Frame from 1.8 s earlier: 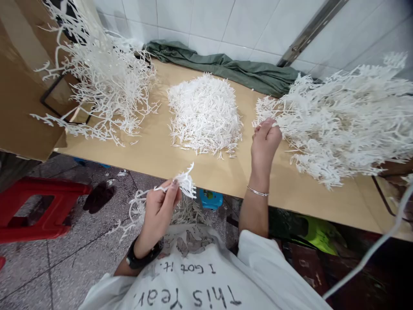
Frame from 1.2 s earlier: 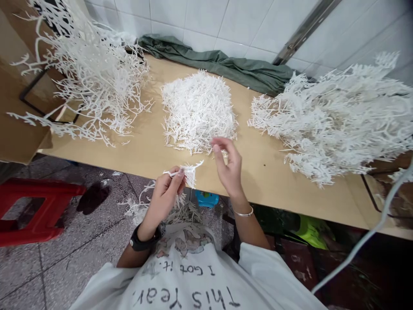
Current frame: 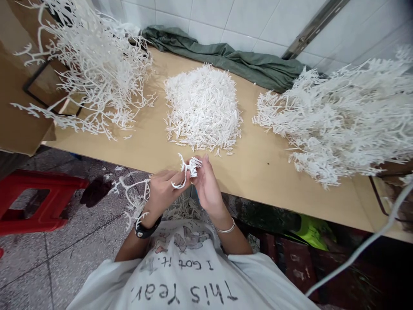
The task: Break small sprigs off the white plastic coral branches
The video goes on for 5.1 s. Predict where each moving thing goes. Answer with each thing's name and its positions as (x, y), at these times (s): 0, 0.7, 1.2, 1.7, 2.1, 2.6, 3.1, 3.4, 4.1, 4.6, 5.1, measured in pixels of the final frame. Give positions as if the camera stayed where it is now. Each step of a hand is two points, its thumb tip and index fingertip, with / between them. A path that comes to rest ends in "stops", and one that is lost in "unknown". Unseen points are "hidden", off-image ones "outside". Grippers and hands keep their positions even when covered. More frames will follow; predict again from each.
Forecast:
white plastic coral branch: (186, 170) (179, 177) (192, 192) (195, 187) (197, 179) (192, 179) (186, 176) (182, 178) (185, 205) (192, 202) (177, 210)
left hand: (188, 174)/(181, 186) (186, 178)/(181, 172) (194, 191)/(179, 209) (195, 178)/(178, 198) (198, 178)/(194, 196) (191, 172)/(185, 184) (189, 168)/(183, 179) (186, 171)/(183, 183) (187, 190)/(166, 205) (191, 198)/(167, 219) (168, 185)/(168, 204)
right hand: (204, 154)/(189, 165) (187, 167)/(183, 171) (195, 175)/(191, 168) (214, 168)/(196, 164) (218, 166)/(180, 169) (197, 160)/(188, 179) (183, 179)/(189, 181) (194, 173)/(192, 187) (199, 216)/(202, 226) (219, 182)/(220, 213) (232, 172)/(228, 204)

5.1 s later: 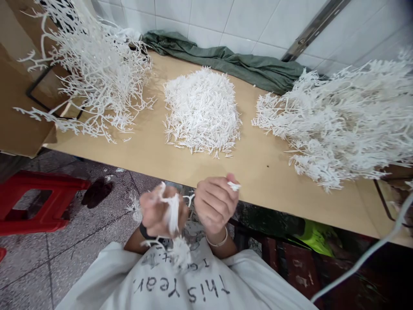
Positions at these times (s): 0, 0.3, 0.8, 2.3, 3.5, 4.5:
white plastic coral branch: (172, 214) (185, 176) (185, 174) (188, 193) (185, 192) (192, 204)
small white plastic sprig: (234, 186) (229, 167) (219, 154) hidden hidden hidden
left hand: (163, 188)/(164, 207) (185, 170)/(171, 198) (188, 166)/(187, 186) (182, 180)/(164, 202) (171, 182)/(184, 159) (194, 201)/(199, 185)
right hand: (227, 176)/(223, 208) (231, 167)/(223, 185) (218, 157)/(221, 159) (211, 198)/(218, 219) (204, 211)/(198, 163) (196, 177)/(202, 160)

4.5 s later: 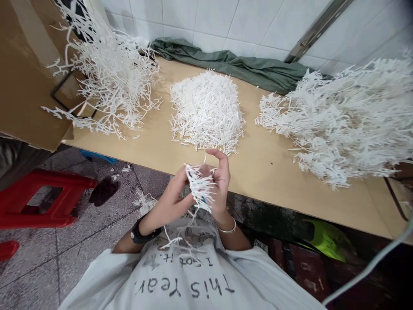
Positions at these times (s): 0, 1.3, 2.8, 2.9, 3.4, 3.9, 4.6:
white plastic coral branch: (197, 191) (198, 195) (182, 186) (182, 184) (186, 182) (193, 194) (190, 197)
left hand: (199, 189)/(204, 175) (185, 207)/(179, 227) (174, 180)/(174, 197) (175, 180)/(175, 197) (182, 190)/(180, 200) (186, 200)/(178, 215) (184, 200)/(187, 219)
right hand: (202, 166)/(206, 153) (223, 166)/(228, 192) (192, 166)/(188, 176) (189, 165)/(186, 179) (201, 162)/(193, 183) (199, 171)/(203, 188) (226, 144)/(225, 147)

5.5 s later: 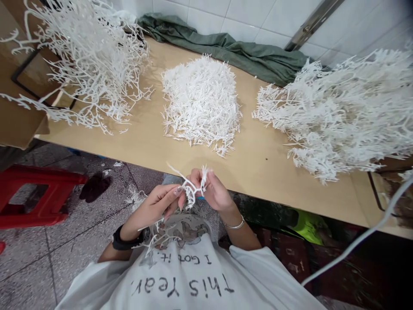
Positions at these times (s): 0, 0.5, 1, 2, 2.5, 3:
white plastic coral branch: (188, 191) (194, 203) (193, 198) (191, 188) (182, 178) (186, 176)
left hand: (180, 188)/(181, 208) (180, 206)/(170, 228) unknown
right hand: (209, 170)/(199, 190) (213, 169)/(218, 191) (303, 110)/(271, 141) (231, 154)/(229, 174) (224, 144)/(226, 142) (197, 172)/(192, 176)

